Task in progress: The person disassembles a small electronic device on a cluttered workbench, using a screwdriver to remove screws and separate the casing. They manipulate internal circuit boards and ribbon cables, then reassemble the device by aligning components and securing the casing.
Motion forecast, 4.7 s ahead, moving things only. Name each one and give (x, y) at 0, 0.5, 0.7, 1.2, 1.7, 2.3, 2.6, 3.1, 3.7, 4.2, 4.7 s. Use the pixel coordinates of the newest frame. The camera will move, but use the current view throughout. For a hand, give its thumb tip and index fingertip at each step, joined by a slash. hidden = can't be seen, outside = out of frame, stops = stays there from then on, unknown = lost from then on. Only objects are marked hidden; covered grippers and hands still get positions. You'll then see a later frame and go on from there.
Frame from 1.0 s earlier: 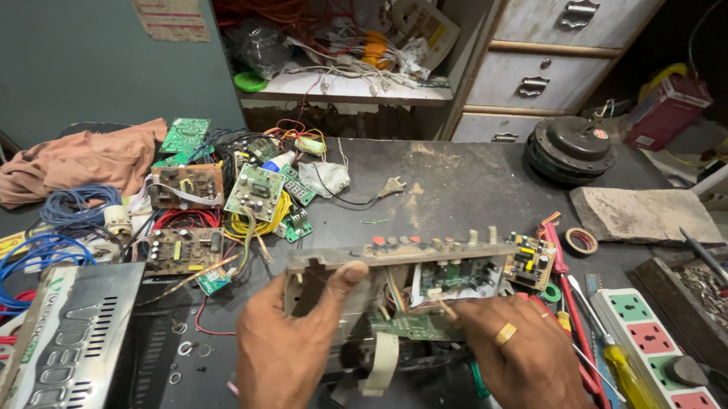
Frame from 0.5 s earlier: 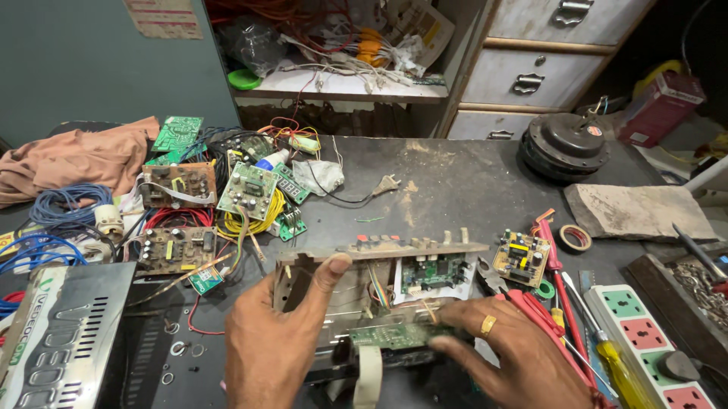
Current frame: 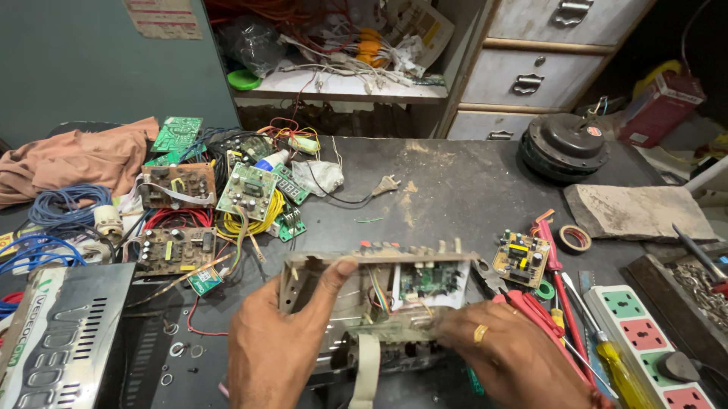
open metal set-top box chassis: (373, 309) (355, 303) (354, 305) (356, 311) (362, 319) (355, 318) stops
display circuit board with ribbon cable: (398, 331) (388, 326) (383, 328) (387, 342) (399, 322) (417, 306) (421, 311) (414, 324) (409, 312) (403, 307) (407, 312)
left hand: (347, 263)/(322, 285) (310, 250)/(292, 289) (307, 253)/(282, 281) (309, 257)/(274, 281) (307, 266)/(271, 293) (316, 273)/(258, 259) (365, 324)/(383, 267) (328, 272)/(356, 292) (369, 298)/(372, 300) (360, 289)/(360, 294) (364, 291)/(359, 293)
right hand: (455, 350)/(442, 330) (455, 336)/(444, 321) (456, 343)/(441, 323) (451, 347)/(434, 331) (451, 322)/(450, 307) (475, 290)/(463, 287) (479, 289)/(465, 288) (472, 293)/(457, 289) (479, 284)/(459, 287) (466, 305)/(448, 280) (484, 297)/(462, 291)

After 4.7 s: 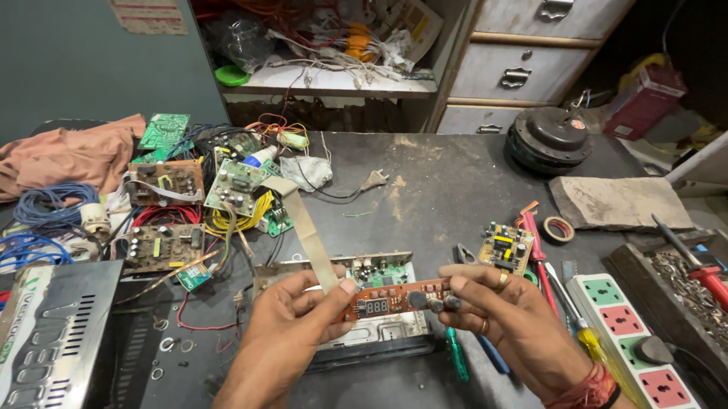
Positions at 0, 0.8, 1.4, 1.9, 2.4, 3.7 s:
left hand: (349, 281)/(345, 284) (358, 287)/(353, 285) (360, 293)/(357, 287) (354, 281)/(353, 281) (351, 294)/(347, 283) (350, 324)/(357, 290)
right hand: (467, 285)/(446, 280) (457, 292)/(444, 286) (445, 296)/(445, 292) (475, 269)/(461, 273) (480, 268)/(455, 287) (490, 315)/(509, 320)

